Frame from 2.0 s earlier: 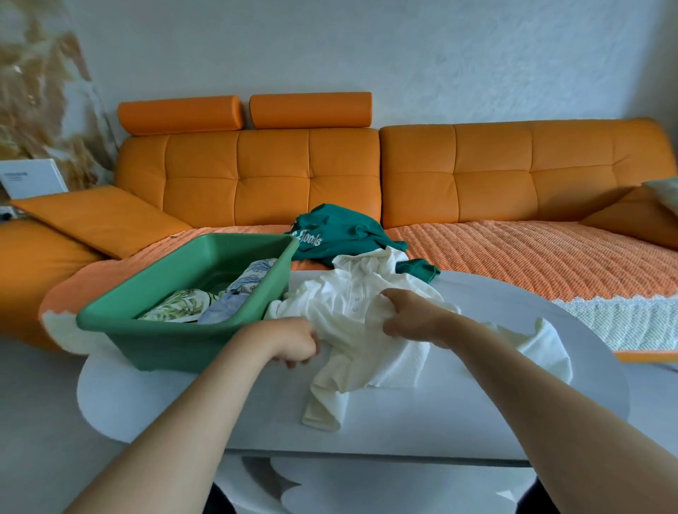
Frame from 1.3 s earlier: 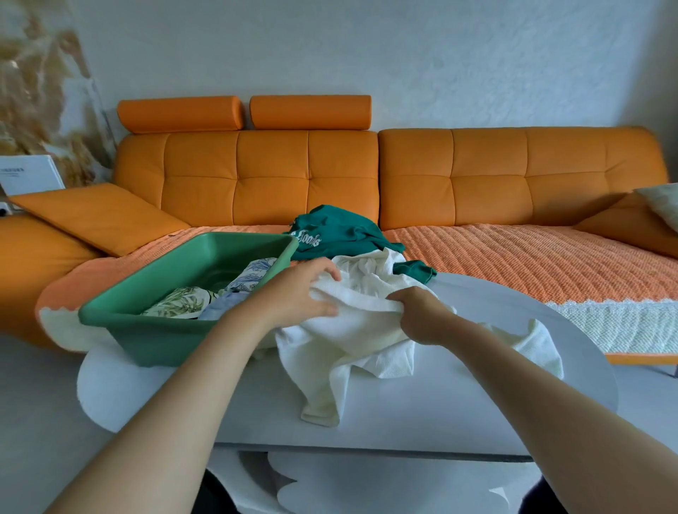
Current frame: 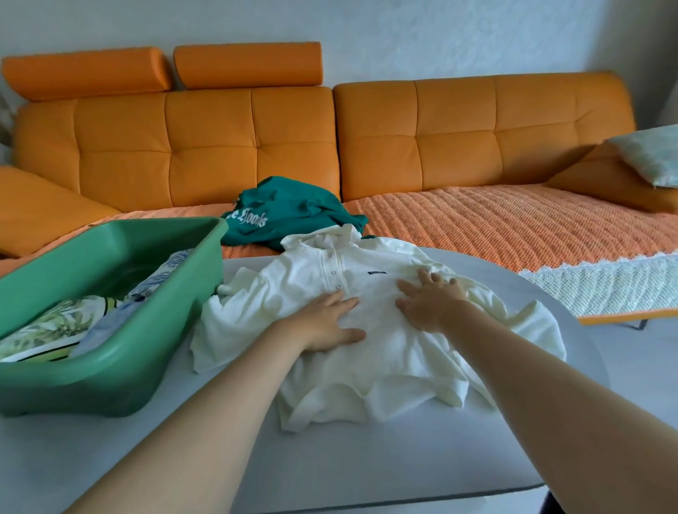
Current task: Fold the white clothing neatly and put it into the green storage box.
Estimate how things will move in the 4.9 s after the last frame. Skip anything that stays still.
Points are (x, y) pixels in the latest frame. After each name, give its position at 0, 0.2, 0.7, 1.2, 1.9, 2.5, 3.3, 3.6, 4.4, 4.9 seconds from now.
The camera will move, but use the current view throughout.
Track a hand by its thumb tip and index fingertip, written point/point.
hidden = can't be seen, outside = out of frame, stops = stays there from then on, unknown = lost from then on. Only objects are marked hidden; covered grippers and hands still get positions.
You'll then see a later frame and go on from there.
white long-sleeved hooded top: (373, 329) (373, 335) (358, 312) (320, 328) (330, 316) (344, 349) (392, 354) (388, 364) (342, 398) (304, 389)
left hand: (365, 333)/(357, 294) (358, 328)/(351, 289) (305, 442)/(301, 393) (240, 275)/(252, 273) (300, 360)/(310, 364) (309, 379)/(296, 396) (357, 449)/(379, 412) (341, 439)/(359, 411) (297, 455)/(288, 422) (228, 507)/(246, 513)
right hand: (399, 297)/(400, 279) (375, 298)/(367, 287) (336, 365)/(330, 359) (339, 292)/(327, 276) (346, 360)/(339, 359) (391, 360)/(380, 353) (489, 365)/(485, 381) (411, 390)/(411, 413) (322, 372)/(332, 373) (323, 434)/(330, 439)

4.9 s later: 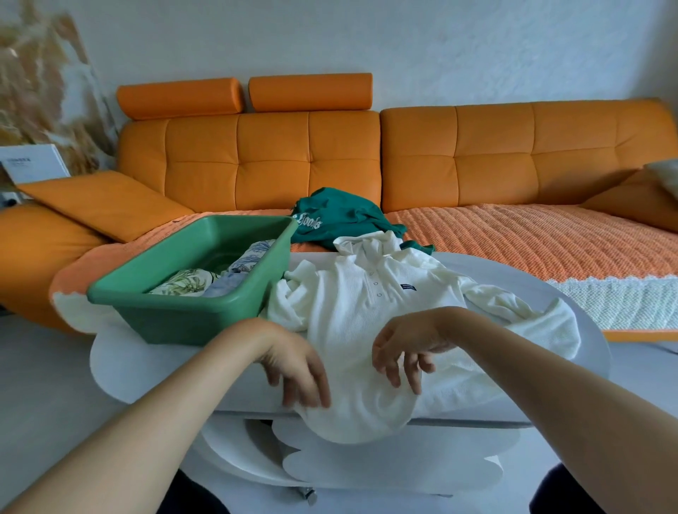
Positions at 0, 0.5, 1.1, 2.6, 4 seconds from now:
white long-sleeved hooded top: (366, 334) (382, 333) (383, 314) (418, 311) (397, 323)
left hand: (314, 401)/(326, 408) (343, 260)/(352, 262) (344, 242)/(339, 243) (406, 260)/(423, 265) (349, 273)/(346, 257)
right hand: (378, 367)/(382, 372) (415, 265)/(397, 264) (400, 253)/(407, 250) (439, 266)/(439, 255) (359, 272)/(364, 254)

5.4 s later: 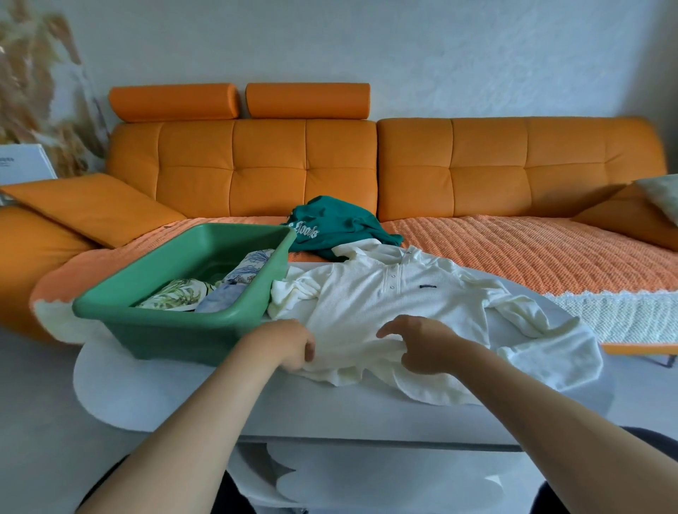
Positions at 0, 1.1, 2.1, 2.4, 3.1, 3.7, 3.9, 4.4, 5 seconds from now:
white long-sleeved hooded top: (397, 316) (416, 355) (403, 344) (401, 339) (412, 348) (411, 350) (415, 351) (416, 355) (414, 368)
left hand: (295, 351)/(316, 357) (393, 380)/(391, 336) (372, 268)/(368, 261) (371, 254)/(369, 242) (388, 299)/(399, 283) (381, 279)/(386, 275) (381, 275)/(381, 276) (405, 324)/(395, 326) (362, 317)/(379, 313)
right hand: (407, 351)/(376, 332) (431, 384)/(418, 343) (406, 257)/(412, 250) (413, 246)/(406, 223) (408, 294)/(409, 279) (431, 294)/(414, 297) (444, 306)/(432, 310) (433, 314)/(408, 301) (405, 346)/(396, 328)

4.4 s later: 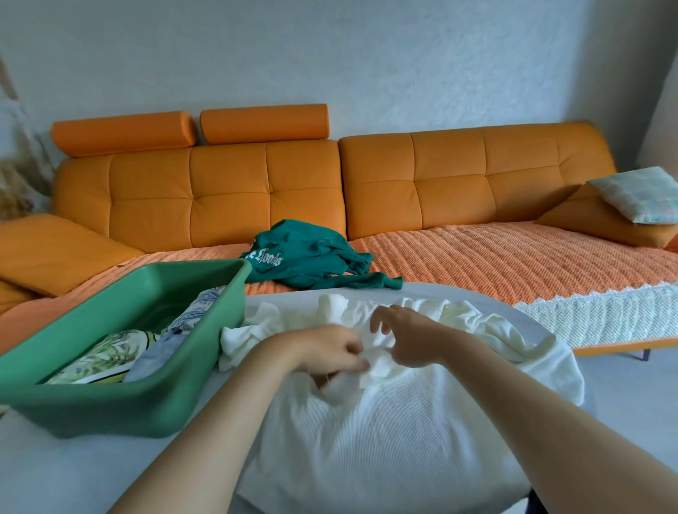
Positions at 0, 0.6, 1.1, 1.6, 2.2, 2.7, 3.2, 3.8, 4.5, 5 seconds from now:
white long-sleeved hooded top: (383, 397) (385, 409) (380, 402) (382, 402) (383, 403) (384, 404) (383, 404) (387, 397) (379, 387) (378, 383)
left hand: (368, 364)/(358, 367) (325, 356)/(345, 349) (315, 294)/(317, 292) (326, 329)/(361, 323) (373, 350)/(365, 345) (314, 322)/(326, 326) (367, 363)/(373, 365) (335, 301)/(325, 284) (306, 297)/(311, 279) (303, 302)/(299, 284)
right hand: (400, 346)/(372, 334) (373, 386)/(363, 365) (395, 299)/(388, 289) (387, 360)/(365, 343) (401, 323)/(396, 324) (414, 319)/(418, 327) (428, 341)/(423, 353) (406, 308)/(409, 303) (411, 298)/(415, 295) (416, 294)/(430, 276)

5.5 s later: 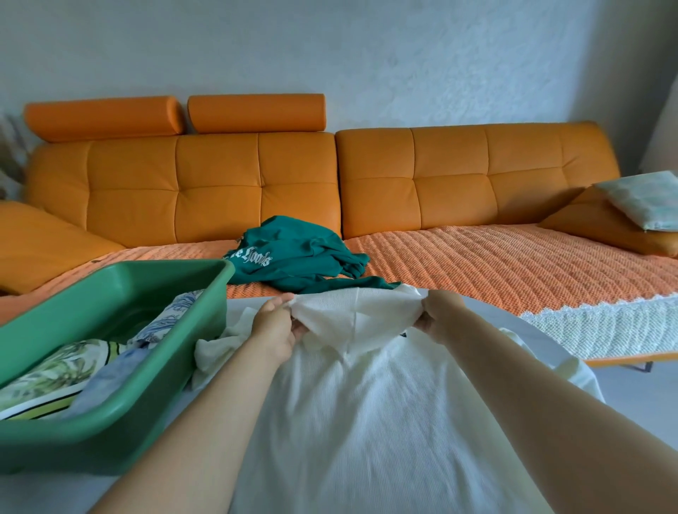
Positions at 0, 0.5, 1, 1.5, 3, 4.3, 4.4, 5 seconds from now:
white long-sleeved hooded top: (371, 403) (379, 412) (383, 416) (379, 420) (343, 413) (367, 417) stops
left hand: (289, 312)/(295, 298) (319, 331)/(302, 314) (366, 362)/(359, 324) (344, 355)/(353, 344) (227, 292)/(229, 287) (294, 350)/(310, 345) (288, 345)/(303, 337) (264, 346)/(288, 332)
right hand: (426, 308)/(419, 298) (409, 333)/(404, 330) (378, 355)/(376, 320) (361, 367)/(356, 339) (293, 306)/(286, 307) (350, 315)/(358, 324) (361, 297)/(367, 312) (346, 329)/(354, 337)

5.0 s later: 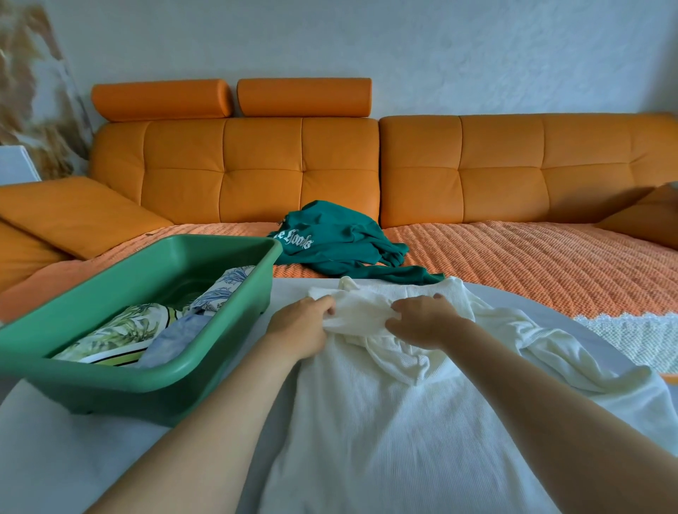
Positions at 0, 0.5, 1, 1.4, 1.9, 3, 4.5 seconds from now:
white long-sleeved hooded top: (408, 403) (405, 405) (378, 397) (367, 389) (405, 397) (421, 399) (424, 397)
left hand: (309, 324)/(332, 312) (313, 335)/(334, 326) (315, 337)/(293, 339) (290, 324)/(285, 327) (342, 338)/(349, 313) (385, 354)/(395, 311) (365, 307)/(367, 309)
right hand: (391, 315)/(397, 324) (388, 311)/(384, 306) (296, 306)/(308, 309) (315, 275)/(313, 276) (414, 295)/(391, 303) (441, 310)/(450, 305) (512, 302)/(509, 308)

